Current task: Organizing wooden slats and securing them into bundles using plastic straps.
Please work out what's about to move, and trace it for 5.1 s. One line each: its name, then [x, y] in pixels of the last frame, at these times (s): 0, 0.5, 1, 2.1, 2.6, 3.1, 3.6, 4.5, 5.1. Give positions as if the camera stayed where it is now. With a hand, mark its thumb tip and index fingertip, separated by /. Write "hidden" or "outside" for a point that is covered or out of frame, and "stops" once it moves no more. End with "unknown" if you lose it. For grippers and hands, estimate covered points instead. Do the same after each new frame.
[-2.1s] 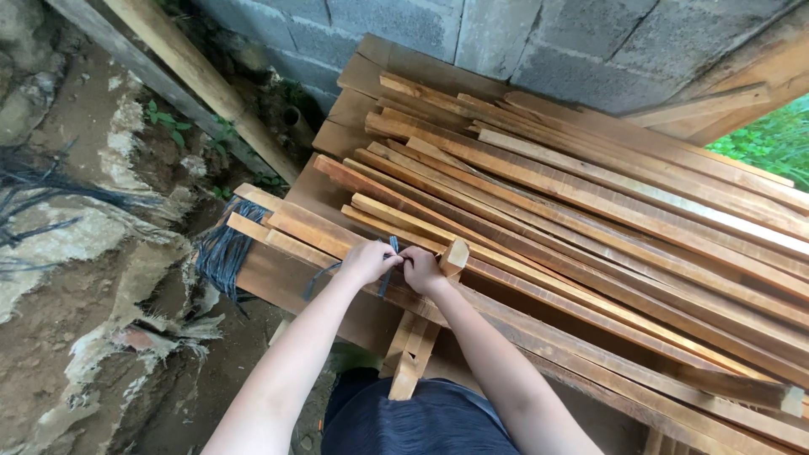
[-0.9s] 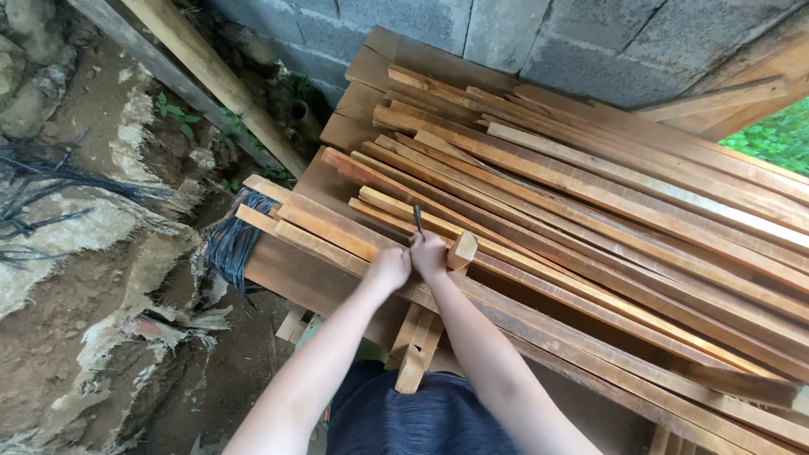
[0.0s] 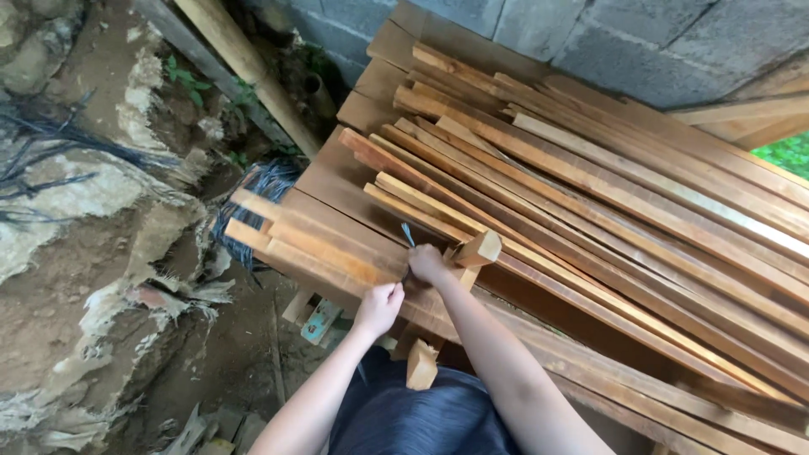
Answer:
bundle of wooden slats: [537, 349] [537, 354] [535, 359] [535, 346] [527, 341] [521, 344] [523, 347] [528, 348] [535, 351]
left hand: [402, 287]/[399, 304] [392, 270]/[394, 278] [394, 287]/[390, 297] [403, 274]/[410, 278] [399, 275]/[406, 288] [399, 278]/[400, 297] [398, 282]/[402, 298] [398, 287]/[402, 304] [367, 315]/[378, 332]
right hand: [413, 255]/[415, 258] [404, 258]/[402, 271] [412, 249]/[406, 257] [403, 259]/[408, 264] [410, 246]/[415, 251] [408, 247]/[412, 252] [411, 269]/[420, 281] [408, 272]/[413, 283] [407, 257]/[406, 262]

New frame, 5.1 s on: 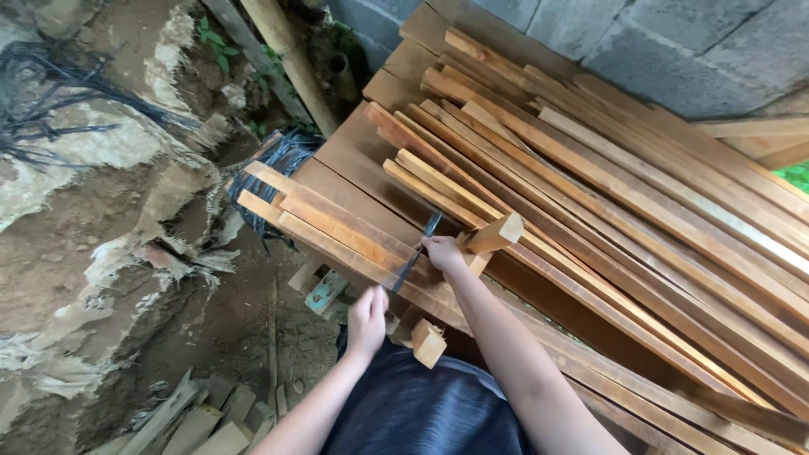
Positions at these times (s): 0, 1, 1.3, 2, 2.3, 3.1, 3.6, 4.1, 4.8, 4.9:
black plastic strap: [416, 254] [407, 260] [412, 241] [414, 242] [414, 244] [412, 249] [409, 253] [413, 255] [413, 240] [415, 236]
left hand: [379, 290]/[388, 308] [375, 213]/[375, 216] [415, 183]/[414, 182] [402, 248]/[402, 247] [406, 242]/[405, 243] [406, 241]/[404, 241] [402, 248]/[401, 249] [397, 240]/[394, 240] [411, 222]/[405, 223] [412, 238]/[405, 240]
right hand: [421, 239]/[419, 245] [411, 243]/[412, 244] [407, 242]/[407, 254] [411, 235]/[412, 244] [411, 243]/[421, 233] [412, 256]/[411, 259] [413, 254]/[419, 257] [415, 281]/[428, 289] [417, 232]/[410, 239] [420, 228]/[412, 234]

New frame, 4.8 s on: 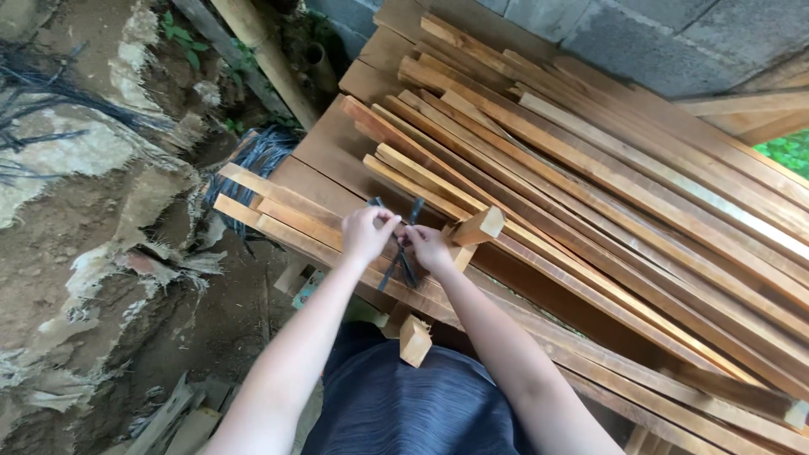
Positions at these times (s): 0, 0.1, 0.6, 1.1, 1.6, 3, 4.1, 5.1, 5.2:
bundle of wooden slats: [531, 331] [531, 331] [531, 331] [531, 331] [545, 338] [527, 327] [496, 306] stops
black plastic strap: [401, 244] [403, 240] [410, 234] [409, 245] [421, 230] stops
left hand: [401, 220]/[395, 221] [402, 235]/[396, 238] [412, 243]/[405, 244] [395, 241]/[366, 224] [390, 240]/[384, 263] [304, 250]/[300, 249] [237, 203]/[234, 195] [242, 201]/[241, 196] [243, 201]/[242, 198]
right hand: [407, 229]/[401, 236] [411, 225]/[403, 231] [415, 211]/[407, 222] [409, 202]/[407, 207] [387, 256]/[402, 256] [330, 231]/[331, 226] [239, 177]/[252, 186] [244, 183]/[248, 186] [248, 186]/[252, 187]

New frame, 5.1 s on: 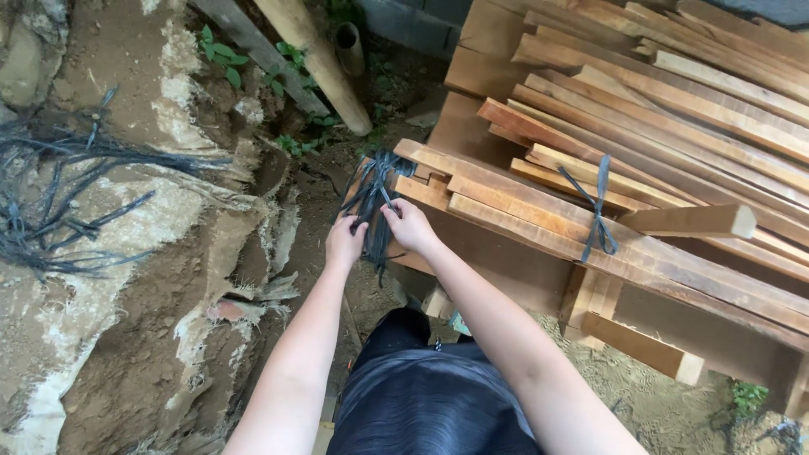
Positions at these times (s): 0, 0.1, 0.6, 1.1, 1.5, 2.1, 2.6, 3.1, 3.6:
bundle of wooden slats: [689, 276] [689, 276] [689, 276] [689, 276] [689, 276] [689, 276] [689, 276] [704, 309] [735, 329]
black plastic strap: [387, 206] [393, 206] [401, 217] [375, 229] [374, 221] [405, 225] [537, 267] [635, 298] [681, 310]
left hand: [366, 226]/[359, 221] [366, 226]/[359, 222] [366, 228]/[361, 225] [361, 222]/[359, 219] [365, 222]/[364, 220] [370, 222]/[365, 222] [393, 230]/[372, 217] [588, 280]/[586, 264] [602, 304]/[595, 277]
right hand: [384, 210]/[382, 211] [390, 213]/[389, 212] [407, 222]/[401, 224] [378, 223]/[377, 225] [367, 211]/[378, 213] [389, 219]/[393, 219] [514, 213]/[517, 224] [617, 273]/[617, 280] [684, 304]/[672, 303]

